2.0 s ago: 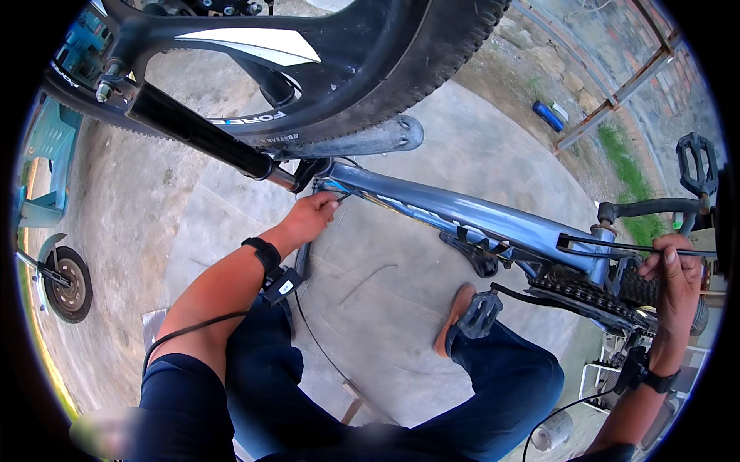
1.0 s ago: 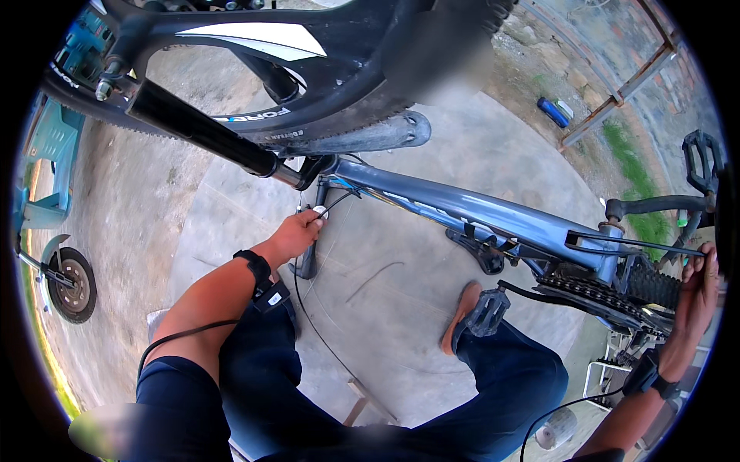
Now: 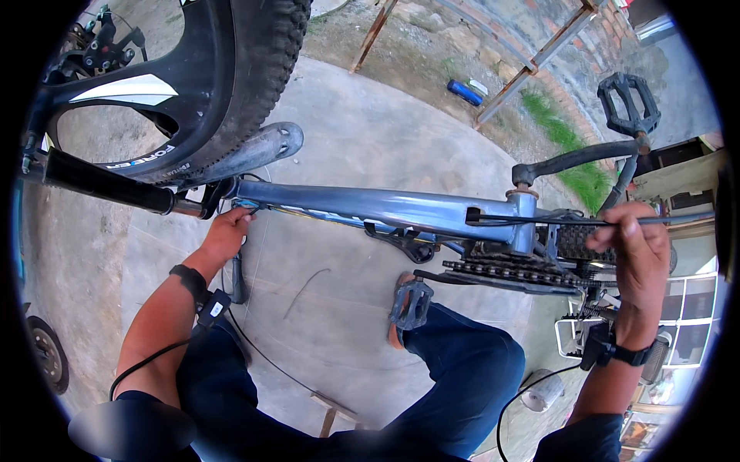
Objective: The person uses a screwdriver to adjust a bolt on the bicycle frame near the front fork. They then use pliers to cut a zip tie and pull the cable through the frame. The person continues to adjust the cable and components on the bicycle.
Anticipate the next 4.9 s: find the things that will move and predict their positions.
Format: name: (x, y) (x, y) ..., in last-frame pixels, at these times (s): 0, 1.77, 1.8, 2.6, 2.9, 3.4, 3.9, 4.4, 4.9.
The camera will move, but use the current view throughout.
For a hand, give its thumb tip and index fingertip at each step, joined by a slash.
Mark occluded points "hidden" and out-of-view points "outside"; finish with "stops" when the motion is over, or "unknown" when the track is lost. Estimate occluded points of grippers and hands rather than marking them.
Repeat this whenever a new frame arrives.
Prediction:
black bicycle cable housing: (256, 209) (232, 226) (233, 225) (230, 229) (233, 227) (238, 220) (234, 224) (238, 217) (243, 217)
left hand: (246, 218)/(251, 217) (236, 237)/(243, 239) (237, 238)/(243, 239) (232, 239)/(235, 241) (237, 234)/(237, 238) (222, 233)/(226, 237) (222, 238)/(222, 244) (224, 235)/(229, 232) (253, 224)/(257, 218)
right hand: (626, 214)/(609, 214) (665, 204)/(654, 185) (662, 200)/(649, 182) (623, 195)/(605, 187) (637, 198)/(621, 189) (630, 182)/(610, 180) (629, 191)/(611, 187) (641, 228)/(625, 232) (646, 226)/(630, 233)

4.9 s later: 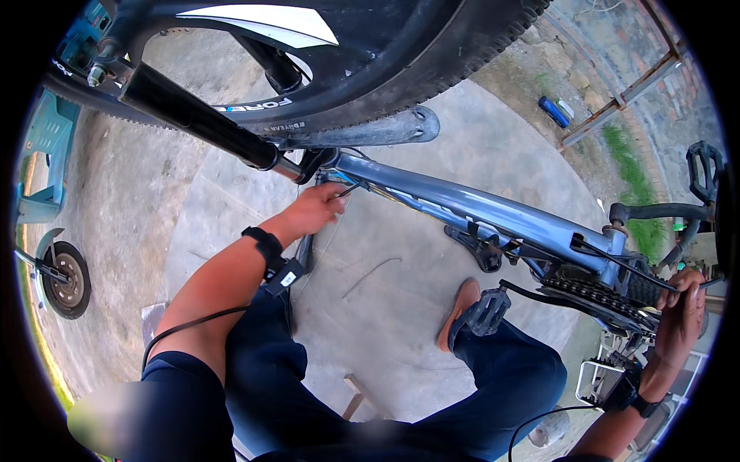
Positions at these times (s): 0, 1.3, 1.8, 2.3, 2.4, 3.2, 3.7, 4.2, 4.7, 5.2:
black bicycle cable housing: (348, 191) (344, 198) (345, 201) (351, 203) (351, 199) (358, 183) (348, 194) (344, 193) (322, 215) (219, 188)
left hand: (340, 198)/(344, 193) (332, 208)/(335, 212) (337, 202)/(348, 212) (345, 205)/(355, 216) (346, 206)/(355, 215) (355, 185)/(361, 194) (342, 201)/(346, 208) (331, 203)/(335, 201) (308, 252)/(309, 250) (177, 212)/(179, 215)
right hand: (695, 286)/(682, 289) (694, 271)/(683, 265) stops

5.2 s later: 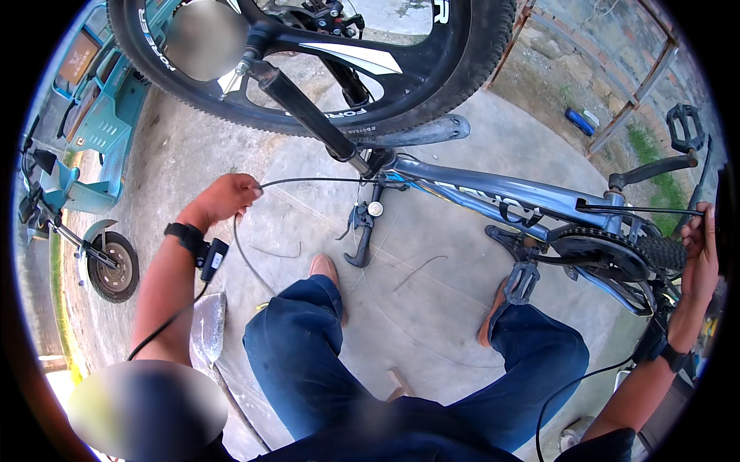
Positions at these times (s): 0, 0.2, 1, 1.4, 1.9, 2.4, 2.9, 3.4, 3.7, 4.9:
black bicycle cable housing: (298, 179) (297, 200) (297, 199) (309, 202) (298, 195) (320, 189) stops
left hand: (260, 196)/(260, 199) (249, 208)/(252, 206) (259, 217)/(267, 212) (261, 224)/(270, 218) (256, 217)/(265, 204) (411, 263)/(423, 249) (463, 330)/(470, 318) (460, 328)/(460, 317) stops
right hand: (709, 213)/(698, 204) (708, 208)/(697, 203) (687, 188)/(676, 198) (687, 210)/(679, 233) (621, 318)/(613, 320) (490, 311)/(488, 315) (474, 312)/(474, 311) (472, 313)/(469, 311) (471, 313)/(466, 307) (469, 316)/(462, 307)

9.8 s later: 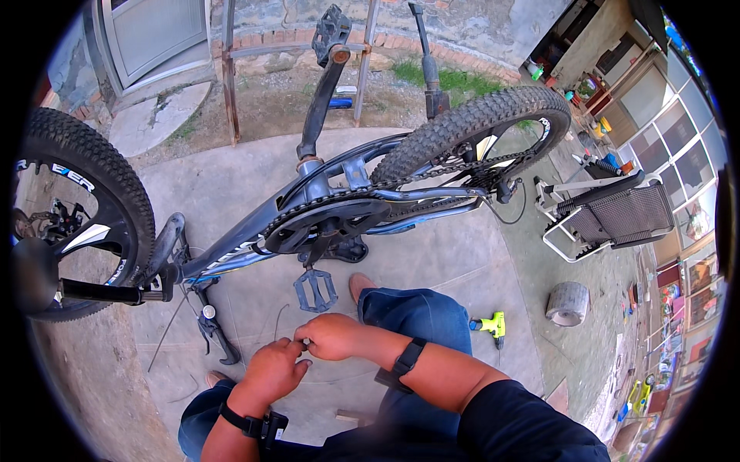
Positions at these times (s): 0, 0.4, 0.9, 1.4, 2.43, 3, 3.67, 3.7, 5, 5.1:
left hand: (306, 366)/(301, 353) (306, 366)/(301, 352) (304, 366)/(297, 352) (302, 360)/(298, 347) (308, 362)/(303, 348) (309, 361)/(304, 350) (281, 315)/(277, 305) (283, 314)/(278, 302) (303, 303)/(298, 291) (300, 306)/(295, 292)
right hand: (312, 348)/(304, 343) (314, 348)/(304, 344) (307, 352)/(302, 345) (308, 353)/(292, 338) (310, 351)/(297, 338) (310, 347)/(294, 334) (309, 364)/(298, 357) (309, 363)/(299, 356) (309, 349)/(308, 343) (309, 350)/(313, 344)

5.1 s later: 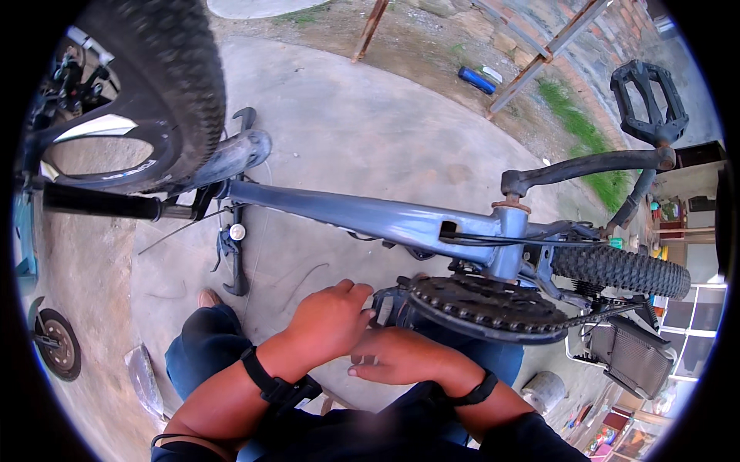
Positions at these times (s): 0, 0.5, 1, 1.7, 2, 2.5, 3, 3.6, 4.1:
left hand: (366, 316)/(366, 295) (342, 343)/(345, 324) (317, 371)/(322, 358) (307, 371)/(314, 361) (310, 372)/(316, 358) (312, 372)/(321, 353) (312, 374)/(316, 358) (315, 377)/(316, 363) (320, 376)/(318, 364)
right hand: (355, 373)/(359, 363) (338, 386)/(336, 374) (325, 374)/(329, 365) (318, 371)/(312, 357) (318, 368)/(316, 358) (319, 369)/(314, 357) (318, 363)/(316, 351) (320, 362)/(318, 354) (322, 368)/(320, 360)

